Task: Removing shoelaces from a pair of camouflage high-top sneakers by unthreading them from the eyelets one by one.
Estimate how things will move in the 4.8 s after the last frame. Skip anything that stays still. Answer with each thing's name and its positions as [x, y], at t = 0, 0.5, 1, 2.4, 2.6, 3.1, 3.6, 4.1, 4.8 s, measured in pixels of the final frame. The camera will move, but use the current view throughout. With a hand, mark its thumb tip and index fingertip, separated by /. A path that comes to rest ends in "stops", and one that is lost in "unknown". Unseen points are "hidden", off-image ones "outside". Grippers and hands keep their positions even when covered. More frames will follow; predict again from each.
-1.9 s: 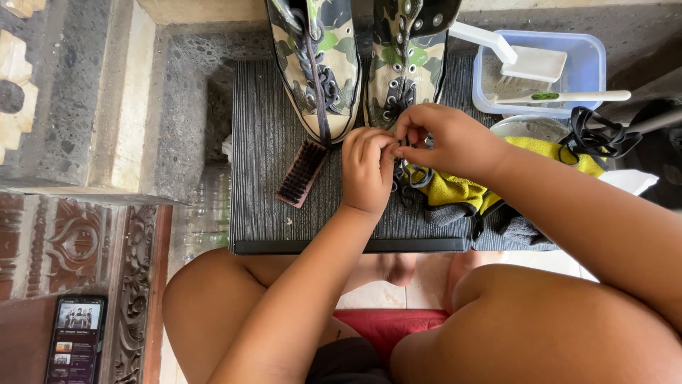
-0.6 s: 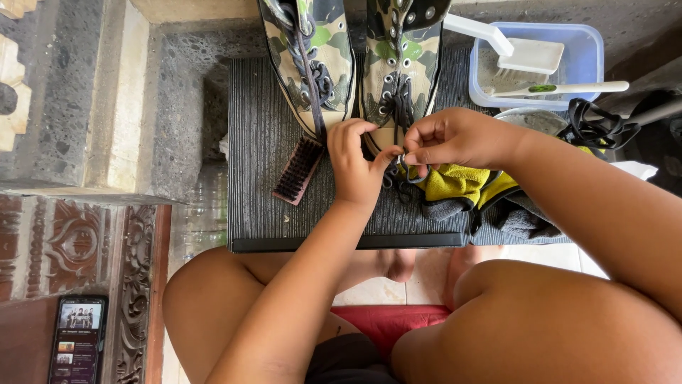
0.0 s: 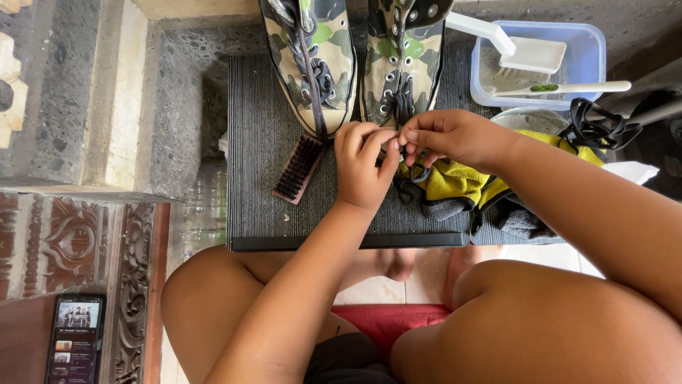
left hand: [394, 140]/[394, 138] [393, 137]/[394, 141] [398, 139]/[393, 147] [411, 147]/[377, 133] [412, 150]/[374, 131] [410, 146]/[384, 143] [402, 132]/[404, 128] [398, 135]/[395, 136] [368, 145]/[371, 150]
right hand: [407, 136]/[404, 147] [404, 143]/[403, 144] [403, 150]/[404, 148] [415, 153]/[421, 151] [415, 151]/[421, 152] [413, 145]/[414, 158] [410, 124]/[406, 129] [408, 131]/[407, 135] [407, 84]/[417, 92]

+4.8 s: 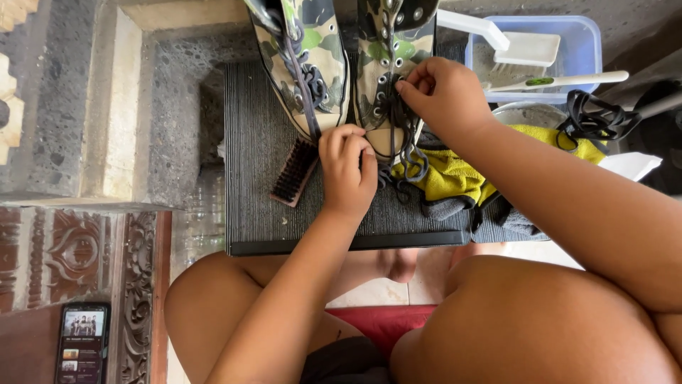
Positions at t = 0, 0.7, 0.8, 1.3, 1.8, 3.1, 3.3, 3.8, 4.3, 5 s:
dark gray shoelace: [405, 155] [398, 140] [398, 141] [410, 146] [407, 147] [414, 151] [413, 147] [415, 154] [414, 155] [413, 177]
left hand: [364, 149]/[367, 154] [372, 154]/[370, 165] [369, 156]/[370, 166] [399, 158]/[397, 129] [400, 189]/[386, 198] [411, 174]/[401, 135] [413, 175]/[404, 132] [409, 172]/[404, 134] [393, 162]/[394, 138] [408, 160]/[367, 119]
right hand: [401, 86]/[412, 94] [420, 149]/[424, 158] [423, 164]/[426, 171] [412, 106]/[424, 108] [410, 103]/[415, 98] [420, 101]/[436, 116] [408, 97]/[419, 95] [419, 118]/[431, 122] [423, 129]/[443, 135] [389, 115]/[398, 113]

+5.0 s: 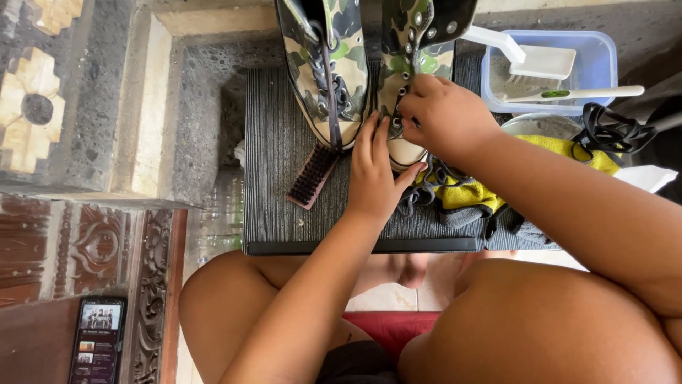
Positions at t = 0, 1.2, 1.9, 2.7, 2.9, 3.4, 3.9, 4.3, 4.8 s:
dark gray shoelace: [428, 179] [418, 170] [418, 168] [421, 133] [424, 141] [420, 169] [422, 180] [423, 152] [418, 193]
left hand: [424, 162]/[386, 121] [420, 163]/[389, 118] [419, 164]/[403, 129] [412, 165]/[411, 132] [412, 164]/[402, 128] [405, 173]/[400, 178] [416, 200]/[417, 173] [392, 168]/[403, 134] [395, 160]/[395, 177]
right hand: [407, 119]/[415, 117] [425, 161]/[416, 168] [409, 116]/[421, 130] [420, 178]/[431, 175] [431, 193]/[440, 193] [419, 134]/[425, 142] [412, 146]/[418, 148] [419, 203]/[424, 197] [417, 171]/[419, 186]

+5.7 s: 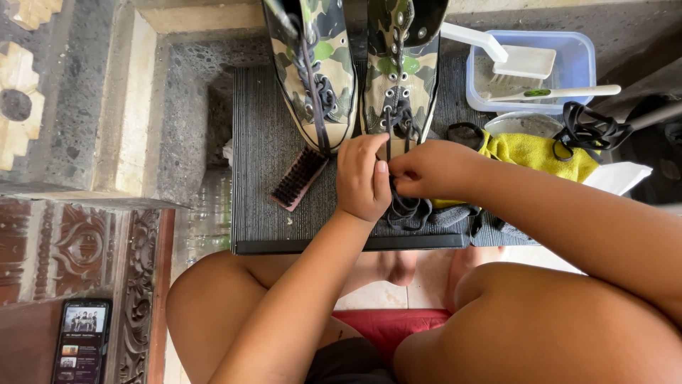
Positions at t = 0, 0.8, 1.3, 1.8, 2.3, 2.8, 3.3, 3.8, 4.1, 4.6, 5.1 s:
dark gray shoelace: [403, 197] [401, 191] [416, 165] [412, 181] [412, 172] [412, 168] [413, 164] [411, 170] [413, 169] [411, 182] [411, 172]
left hand: [379, 163]/[388, 138] [367, 151]/[371, 176] [409, 178]/[394, 199] [403, 161]/[399, 122] [390, 156]/[394, 127] [391, 156]/[391, 120] [393, 156]/[391, 122] [396, 155]/[390, 120] [395, 155]/[391, 122] stops
right hand: [397, 182]/[402, 183] [401, 152]/[412, 170] [418, 112]/[426, 116] [406, 134]/[408, 109] [403, 111]/[421, 118] [406, 114]/[420, 114] [410, 113]/[416, 121] [408, 135]/[414, 146] [411, 106]/[418, 120] [399, 145]/[404, 154] [413, 94]/[432, 104]

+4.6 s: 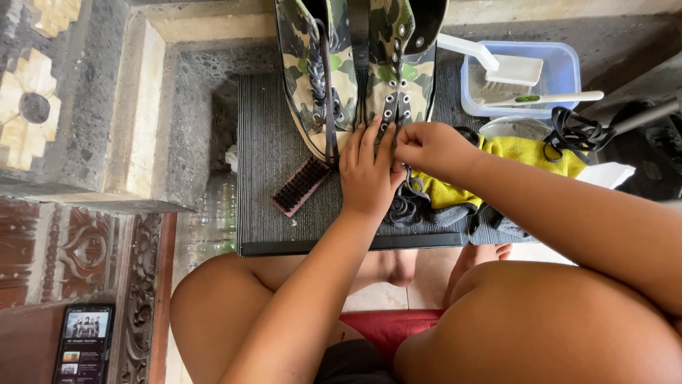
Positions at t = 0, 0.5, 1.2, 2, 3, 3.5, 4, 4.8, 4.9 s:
dark gray shoelace: [410, 183] [410, 174] [411, 167] [410, 171] [415, 174] stops
left hand: [395, 157]/[392, 128] [393, 157]/[394, 128] [393, 158]/[394, 128] [394, 157]/[395, 128] [395, 156]/[396, 127] [389, 155]/[395, 126] [388, 155]/[395, 128] [411, 164]/[404, 140] [410, 163]/[405, 140]
right hand: [398, 148]/[403, 157] [411, 100]/[428, 109] [417, 166]/[447, 175] [411, 124]/[427, 133] [411, 124]/[424, 123] [424, 153]/[435, 158] [444, 182]/[454, 185] [423, 154]/[427, 158] [431, 174]/[437, 175]

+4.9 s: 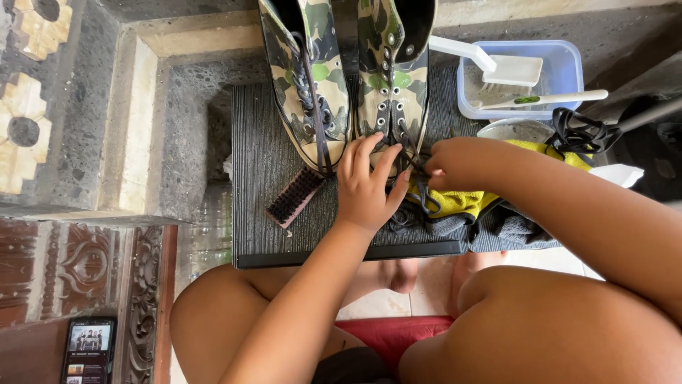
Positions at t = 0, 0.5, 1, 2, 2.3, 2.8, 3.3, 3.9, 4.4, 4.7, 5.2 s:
dark gray shoelace: [416, 179] [421, 182] [416, 181] [418, 182] [422, 185] [418, 196] [419, 199] [421, 194] [420, 179] [422, 186] [421, 173]
left hand: [404, 172]/[399, 148] [409, 175]/[395, 150] [418, 182]/[386, 143] [424, 185]/[392, 144] [417, 187]/[388, 159] [390, 172]/[380, 166] [410, 177]/[387, 148] [415, 178]/[386, 143] stops
right hand: [428, 181]/[436, 182] [422, 152]/[432, 165] [400, 126]/[416, 130] [431, 168]/[445, 171] [439, 151]/[460, 164] [403, 153]/[403, 140] [402, 152]/[399, 138] [409, 149]/[409, 148] [411, 150]/[414, 155] [398, 140]/[414, 149] [427, 127]/[419, 139]

